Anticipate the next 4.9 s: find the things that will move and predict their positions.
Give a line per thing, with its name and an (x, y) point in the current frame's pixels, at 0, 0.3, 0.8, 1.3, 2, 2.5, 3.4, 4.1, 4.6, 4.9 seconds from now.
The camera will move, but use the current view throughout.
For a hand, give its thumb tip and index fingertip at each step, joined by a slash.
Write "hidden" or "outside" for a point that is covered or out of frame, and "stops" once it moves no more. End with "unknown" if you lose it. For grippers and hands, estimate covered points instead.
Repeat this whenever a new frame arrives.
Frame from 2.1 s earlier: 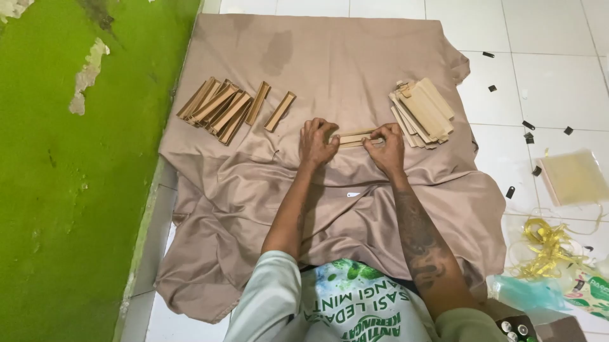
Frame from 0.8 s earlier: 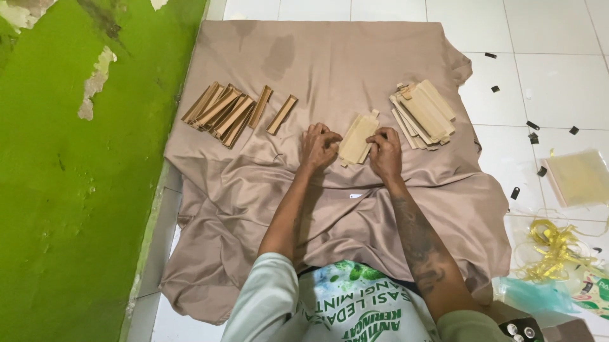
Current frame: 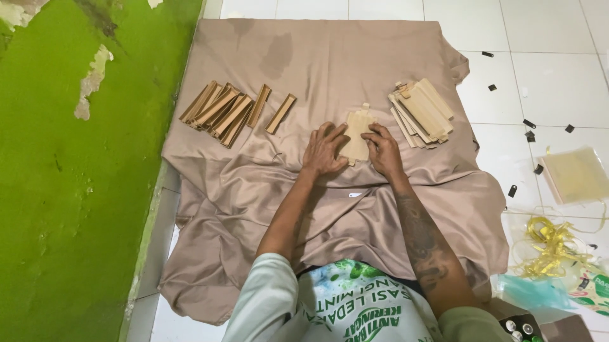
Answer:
tan cardboard box blank: (358, 136) (357, 138) (358, 135) (358, 152) (357, 156) (356, 159) (348, 137) (349, 133) stops
left hand: (346, 161)/(349, 141) (346, 159)/(346, 141) (351, 155)/(349, 139) (353, 143)/(354, 127) (353, 147)/(358, 127) (354, 147)/(352, 135) (333, 125)/(334, 123) (344, 151)/(347, 125) stops
right hand: (370, 141)/(360, 135) (358, 166)/(356, 135) (358, 158)/(358, 137) (362, 146)/(367, 123) (359, 149)/(364, 131) (358, 145)/(357, 137) (357, 168)/(350, 141) (355, 168)/(352, 142) (351, 149)/(354, 141) (353, 149)/(356, 140)

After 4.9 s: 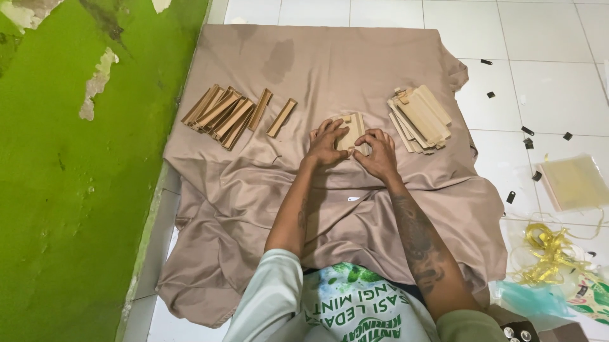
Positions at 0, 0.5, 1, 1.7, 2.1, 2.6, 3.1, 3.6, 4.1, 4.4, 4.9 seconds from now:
left hand: (349, 155)/(349, 130) (349, 147)/(340, 131) (330, 140)/(333, 135) (331, 140)/(324, 141) (336, 141)/(321, 139) (331, 139)/(320, 127) (329, 144)/(329, 140) (332, 137)/(327, 142) (332, 140)/(326, 140) (330, 137)/(322, 140) (332, 137)/(326, 136)
right hand: (353, 154)/(357, 145) (357, 156)/(358, 140) (376, 142)/(369, 144) (361, 144)/(369, 139) (359, 139)/(363, 138) (366, 142)/(363, 138) (366, 148)/(364, 141) (363, 147)/(364, 138) (364, 140)/(372, 140) (367, 138)/(374, 141) (367, 139)/(369, 134)

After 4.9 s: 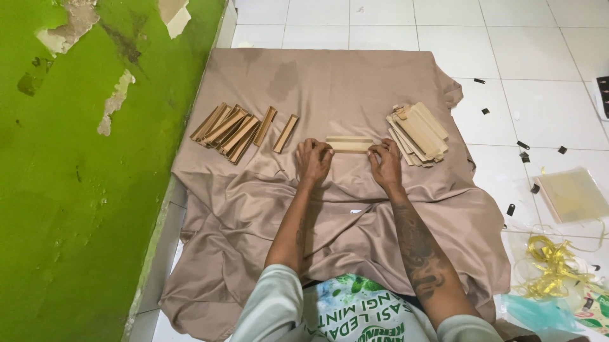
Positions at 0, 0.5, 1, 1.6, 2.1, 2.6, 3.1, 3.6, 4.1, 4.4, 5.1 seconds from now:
left hand: (334, 151)/(328, 151) (334, 153)/(325, 156) (340, 155)/(332, 157) (337, 156)/(330, 154) (332, 150)/(321, 149) (341, 168)/(346, 149) (333, 155)/(335, 152) (346, 164)/(340, 157) (334, 155)/(327, 157) (331, 153)/(326, 152) (335, 154)/(332, 155)
right hand: (368, 153)/(369, 149) (365, 154)/(373, 158) (362, 156)/(369, 155) (359, 159)/(372, 159) (366, 161)/(368, 160) (358, 166)/(359, 143) (360, 160)/(369, 160) (361, 165)/(365, 155) (363, 156)/(375, 154) (374, 152)/(376, 149) (364, 146)/(372, 156)

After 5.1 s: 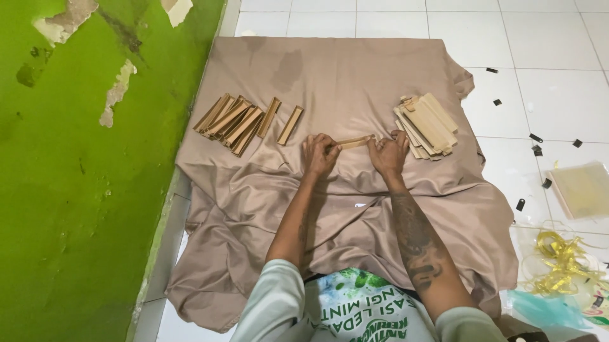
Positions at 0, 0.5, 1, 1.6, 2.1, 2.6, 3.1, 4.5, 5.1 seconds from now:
left hand: (340, 147)/(337, 148) (341, 150)/(339, 141) (343, 153)/(342, 148) (340, 160)/(345, 146) (342, 161)/(347, 148) (341, 171)/(347, 142) (346, 165)/(348, 153) (346, 162)/(349, 140) (343, 166)/(341, 152)
right hand: (370, 139)/(378, 150) (371, 141)/(385, 137) (365, 148)/(371, 146) (351, 164)/(354, 147) (354, 163)/(350, 152) (350, 173)/(344, 147) (354, 163)/(352, 153) (358, 165)/(360, 150) (361, 160)/(356, 154)

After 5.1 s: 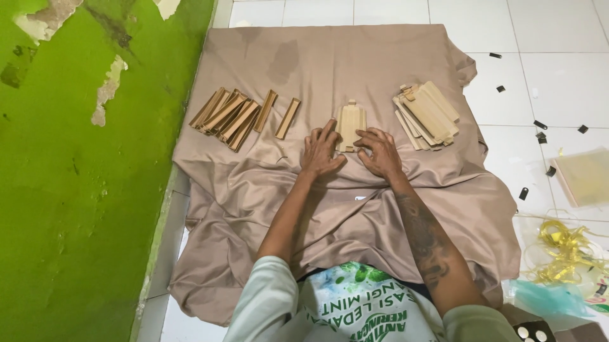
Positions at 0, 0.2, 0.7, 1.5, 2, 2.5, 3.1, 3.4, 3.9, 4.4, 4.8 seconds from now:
tan cardboard box blank: (351, 128) (352, 128) (356, 143) (354, 157) (353, 159) (359, 158) (360, 161) (359, 153) (357, 150) stops
left hand: (341, 158)/(339, 143) (342, 151)/(339, 145) (343, 151)/(337, 158) (347, 158)/(346, 135) (346, 158)/(345, 142) (345, 158)/(339, 145) (346, 152)/(337, 150) (339, 147)/(342, 135) (334, 145)/(337, 141) (334, 148)/(336, 144) (323, 153)/(327, 149)
right hand: (359, 151)/(355, 146) (359, 152)/(355, 146) (363, 148)/(365, 147) (354, 153)/(362, 129) (352, 154)/(358, 141) (361, 150)/(368, 149) (363, 146)/(360, 140) (362, 164)/(367, 133) (390, 150)/(383, 142) (385, 154)/(378, 151) (385, 156)/(378, 150)

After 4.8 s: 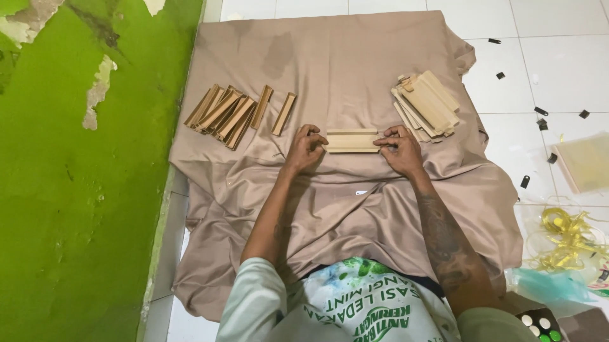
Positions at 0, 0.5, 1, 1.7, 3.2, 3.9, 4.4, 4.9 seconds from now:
left hand: (320, 148)/(324, 144) (326, 146)/(323, 147) (325, 146)/(326, 144) (331, 146)/(325, 150) (332, 146)/(333, 140) (365, 145)/(364, 137) stops
right hand: (382, 149)/(376, 143) (374, 143)/(378, 143) (378, 149)/(375, 145) (373, 144)/(381, 138) (373, 147)/(374, 137) (377, 146)/(377, 140) (375, 144)/(378, 129) (373, 137)/(371, 122)

